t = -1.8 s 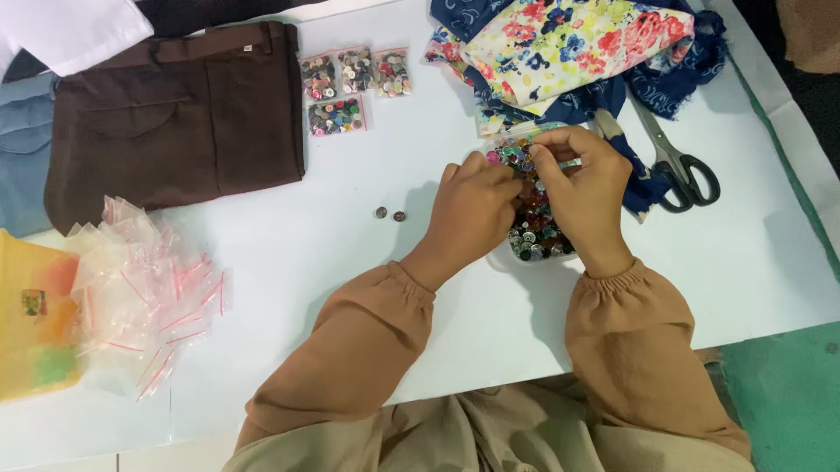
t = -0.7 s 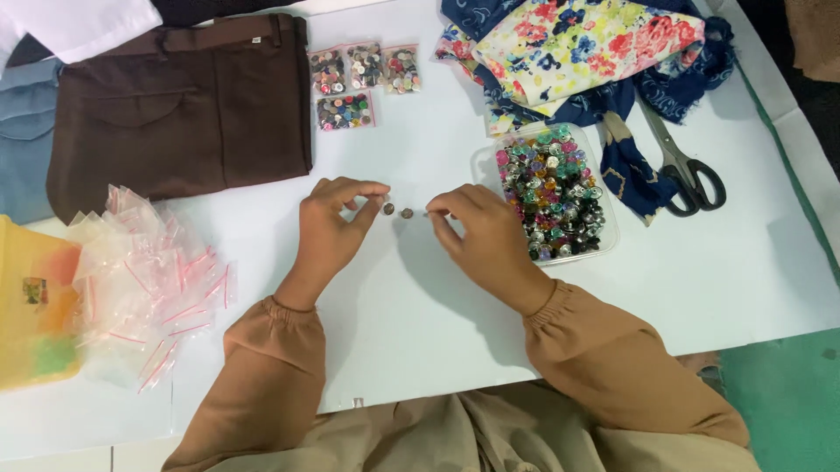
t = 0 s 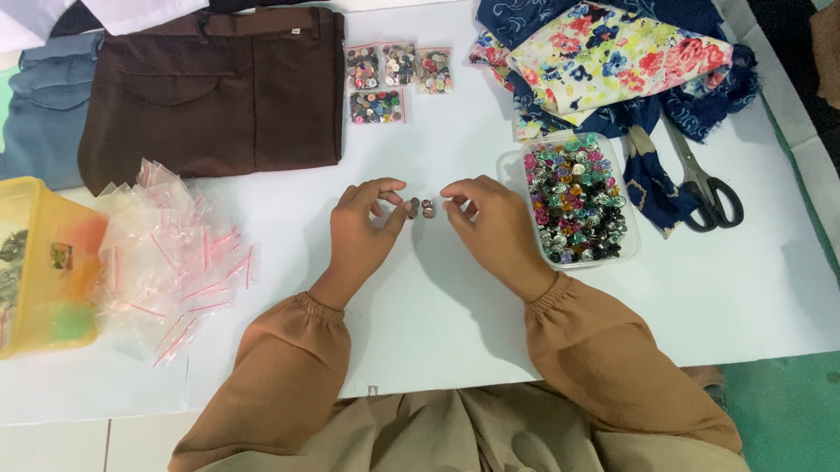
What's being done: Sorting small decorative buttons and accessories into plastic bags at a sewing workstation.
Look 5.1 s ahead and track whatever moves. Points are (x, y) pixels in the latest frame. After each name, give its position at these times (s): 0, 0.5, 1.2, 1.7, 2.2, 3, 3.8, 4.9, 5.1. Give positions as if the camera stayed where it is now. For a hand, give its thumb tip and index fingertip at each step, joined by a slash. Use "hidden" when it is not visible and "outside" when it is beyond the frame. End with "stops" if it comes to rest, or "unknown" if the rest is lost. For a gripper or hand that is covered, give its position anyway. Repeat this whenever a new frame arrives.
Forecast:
round silver button: hidden hidden hidden (512, 167) (414, 215) hidden (410, 223) stops
left hand: (402, 205)/(403, 189) (512, 187)/(523, 177) (539, 175)/(547, 164) (506, 170)/(516, 149) (401, 224)/(406, 207) (421, 202)/(429, 187) (537, 198)/(545, 188) (523, 215)/(532, 203) (515, 216)/(524, 204)
right hand: (449, 205)/(444, 196) (588, 166)/(584, 155) (577, 168)/(581, 163) (572, 158)/(562, 155) (442, 221)/(435, 217) (564, 162)/(563, 150) (590, 201)/(590, 186) (590, 170)/(597, 156) (589, 179)/(586, 163)

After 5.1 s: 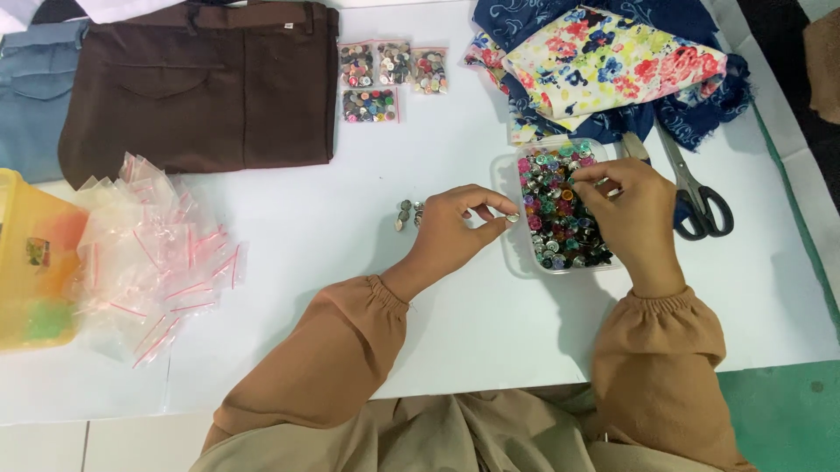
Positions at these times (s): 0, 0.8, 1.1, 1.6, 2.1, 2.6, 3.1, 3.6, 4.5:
round silver button: (512, 218) (452, 220) (409, 221) (402, 225) (404, 227) (401, 230) (399, 231) (401, 239) (401, 239)
left hand: (505, 223)/(514, 212) (443, 226)/(450, 216) (400, 228)/(406, 220) (389, 231)/(398, 222) (394, 232)/(399, 226) (392, 234)/(398, 228) (386, 235)/(394, 230) (365, 226)/(374, 218) (145, 294)/(118, 268)
right hand: (580, 187)/(578, 171) (559, 197)/(554, 187) (560, 197)/(557, 188) (582, 176)/(584, 171) (555, 191)/(544, 180) (544, 192)/(543, 186) (426, 230)/(425, 226) (406, 218)/(403, 217) (183, 276)/(145, 257)

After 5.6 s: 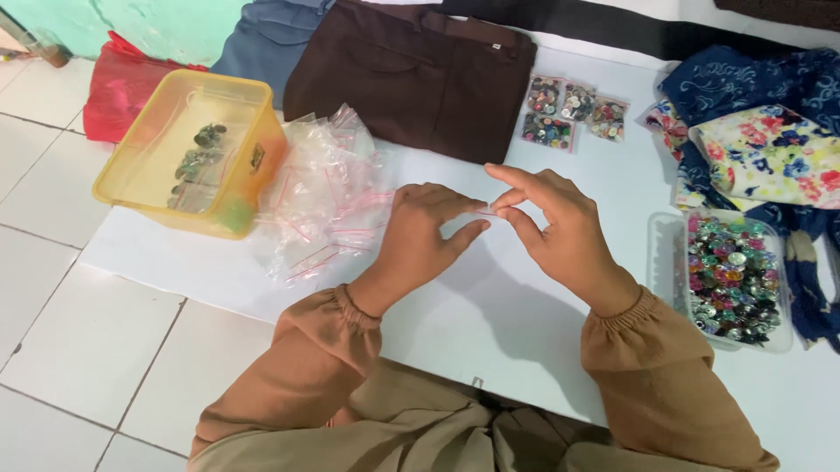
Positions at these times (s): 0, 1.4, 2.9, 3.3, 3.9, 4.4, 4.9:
small clear zip bag: (483, 215) (552, 206) (541, 203) stops
left hand: (481, 225)/(485, 211) (565, 213)/(568, 184) (562, 212)/(555, 181) (564, 217)/(562, 185) (560, 210)/(554, 177) (563, 210)/(556, 176) (566, 214)/(560, 178)
right hand: (501, 206)/(487, 171) (556, 202)/(562, 195) (587, 210)/(578, 211) (577, 195)/(565, 187) (573, 237)/(558, 231) (591, 197)/(581, 198) (576, 191)/(572, 186)

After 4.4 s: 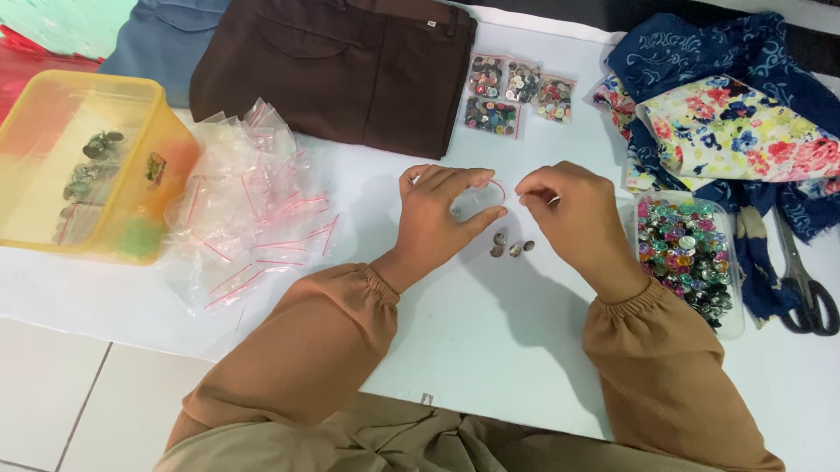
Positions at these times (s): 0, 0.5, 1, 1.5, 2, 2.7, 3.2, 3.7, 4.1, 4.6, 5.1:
small clear zip bag: (479, 201) (480, 204) (480, 201) (481, 202) (484, 207) (481, 196) (486, 209) (492, 205) (466, 221) (302, 242) (5, 182)
left hand: (503, 208)/(492, 173) (507, 213)/(497, 174) (503, 211)/(495, 174) (505, 211)/(495, 176) (508, 215)/(501, 180) (501, 203)/(491, 168) (509, 221)/(505, 177) (499, 208)/(501, 168) (464, 190)/(471, 184) (278, 215)/(282, 209) (50, 213)/outside
right hand: (533, 191)/(522, 194) (513, 188)/(507, 183) (515, 247)/(516, 236) (533, 230)/(533, 232) (518, 185)/(517, 176) (501, 250)/(501, 254) (511, 199)/(506, 196) (511, 212)/(505, 205) (480, 200)/(481, 174) (306, 264)/(308, 245) (52, 189)/(28, 179)

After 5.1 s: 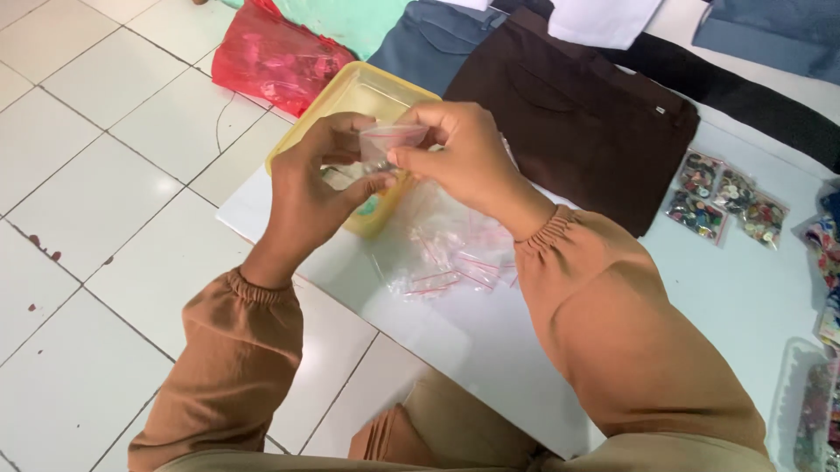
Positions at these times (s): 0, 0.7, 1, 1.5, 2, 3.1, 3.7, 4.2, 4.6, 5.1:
small clear zip bag: (390, 148) (335, 192) (342, 188) (330, 189) (330, 189) hidden hidden hidden hidden hidden
shiny metal button: hidden hidden hidden hidden hidden hidden outside outside outside (738, 322)
shiny metal button: hidden hidden hidden hidden hidden hidden hidden hidden outside (754, 360)
left hand: (397, 180)/(366, 125) (299, 175)/(301, 178) (315, 174)/(310, 183) (477, 197)/(479, 196) (801, 413)/(796, 416) outside outside outside outside (728, 322)/(741, 323)
right hand: (399, 160)/(392, 147) (341, 188)/(336, 197) (347, 181)/(346, 185) (578, 258)/(560, 252) outside outside outside outside outside (750, 366)/(756, 355)

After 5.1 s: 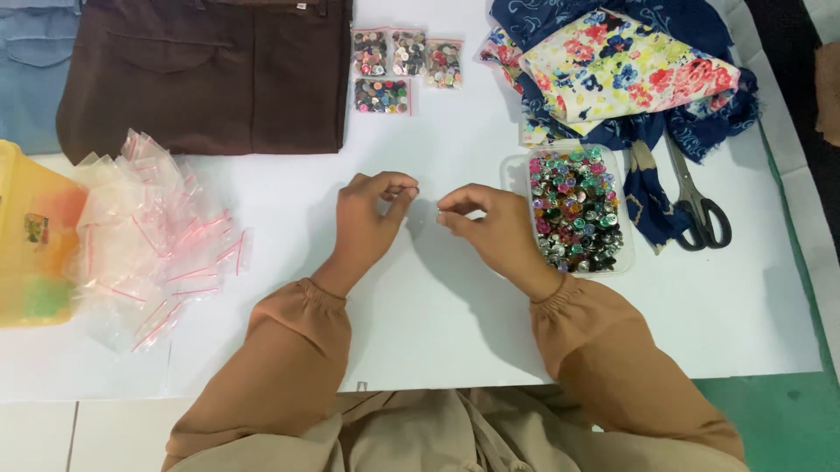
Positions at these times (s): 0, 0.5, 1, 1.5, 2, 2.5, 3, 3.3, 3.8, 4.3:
shiny metal button: (415, 189) (398, 195) stops
shiny metal button: (438, 214) (407, 195) stops
shiny metal button: hidden hidden hidden hidden hidden hidden (555, 226) (445, 195) (398, 208) (400, 207)
shiny metal button: hidden hidden hidden hidden hidden hidden (588, 218) (471, 218) (411, 205) (413, 206)
left hand: (410, 192)/(413, 190) (394, 194)/(400, 189) (446, 196)/(456, 184) (556, 263)/(554, 255) (560, 259)/(554, 265) (554, 259)/(556, 271) (550, 225)/(552, 227) (438, 200)/(445, 192) (390, 210)/(395, 197) (420, 205)/(423, 195)
right hand: (441, 219)/(442, 207) (415, 197)/(408, 193) (551, 169)/(540, 155) (597, 260)/(589, 248) (589, 264)/(577, 258) (603, 255)/(586, 257) (595, 213)/(597, 217) (474, 229)/(471, 209) (419, 206)/(410, 202) (517, 186)/(509, 174)

